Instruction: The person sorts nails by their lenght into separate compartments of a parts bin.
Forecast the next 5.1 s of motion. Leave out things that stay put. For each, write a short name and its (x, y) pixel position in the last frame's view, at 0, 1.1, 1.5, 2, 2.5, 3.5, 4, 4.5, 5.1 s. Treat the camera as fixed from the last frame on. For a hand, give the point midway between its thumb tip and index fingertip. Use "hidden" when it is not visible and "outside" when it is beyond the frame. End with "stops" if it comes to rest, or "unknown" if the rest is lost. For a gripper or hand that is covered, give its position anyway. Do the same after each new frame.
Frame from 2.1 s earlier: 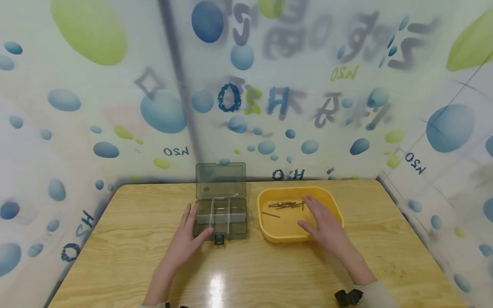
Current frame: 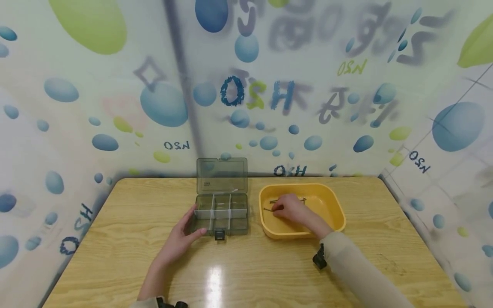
long dark nail: (270, 210) (269, 209) (270, 209) (273, 202) (268, 201) (241, 210) (237, 222) stops
right hand: (268, 213) (268, 211) (269, 210) (273, 204) (268, 203) (240, 210) (236, 213) (248, 207) (270, 205)

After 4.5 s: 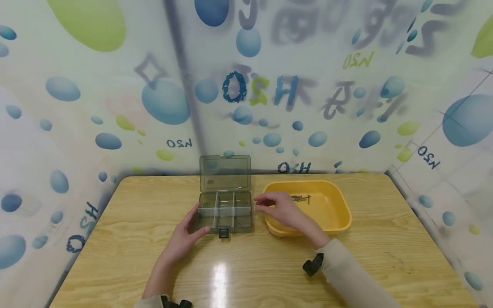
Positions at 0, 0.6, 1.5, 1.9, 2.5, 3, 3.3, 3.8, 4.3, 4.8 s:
right hand: (251, 205) (274, 203) (291, 196) (290, 199) (287, 201) (288, 204) (288, 204) (285, 203) (284, 201) (279, 200)

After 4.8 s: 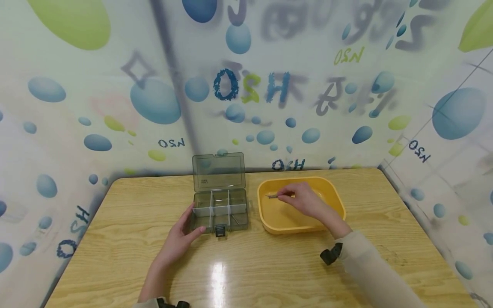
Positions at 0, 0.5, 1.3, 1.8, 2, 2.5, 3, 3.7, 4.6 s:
long dark nail: (273, 196) (261, 199) (245, 206) (240, 209) (240, 218) stops
right hand: (273, 198) (261, 200) (245, 206) (240, 208) (239, 208) (248, 199) (266, 196) (282, 196) (281, 197)

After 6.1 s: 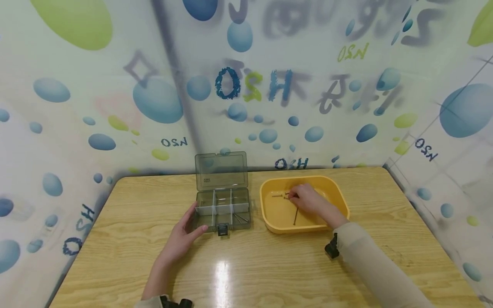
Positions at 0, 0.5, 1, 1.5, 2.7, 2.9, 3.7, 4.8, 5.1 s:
long dark nail: (287, 197) (282, 194) (277, 195) (265, 195) (237, 210) (239, 218) stops
right hand: (285, 200) (280, 196) (275, 196) (263, 197) (235, 208) (234, 208) (251, 201) (291, 202) (293, 207)

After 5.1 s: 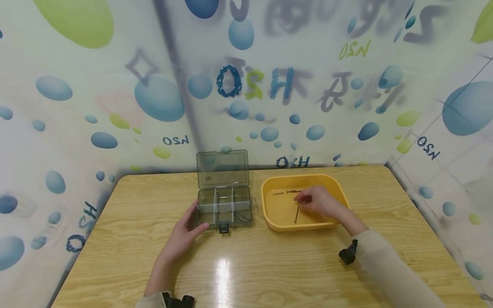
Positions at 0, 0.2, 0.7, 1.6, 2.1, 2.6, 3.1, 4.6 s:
long dark nail: (297, 214) (297, 214) (297, 217) (291, 210) (290, 209) (285, 206) (277, 198) (245, 204)
right hand: (294, 206) (294, 209) (294, 213) (292, 212) (291, 211) (287, 208) (278, 202) (245, 207)

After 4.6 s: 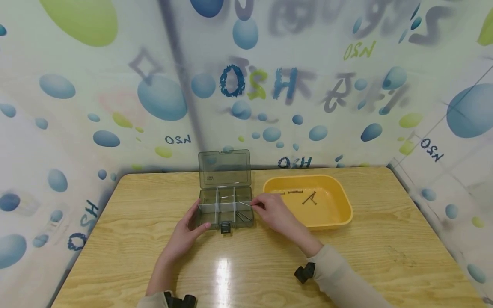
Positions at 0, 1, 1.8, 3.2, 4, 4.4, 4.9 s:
long dark nail: (246, 204) (243, 216) stops
long dark nail: (308, 198) (308, 198) hidden (308, 200) (306, 201) (304, 200) (298, 195)
right hand: (247, 207) (256, 204) (289, 196) (302, 201) (302, 202) (299, 202) (296, 198)

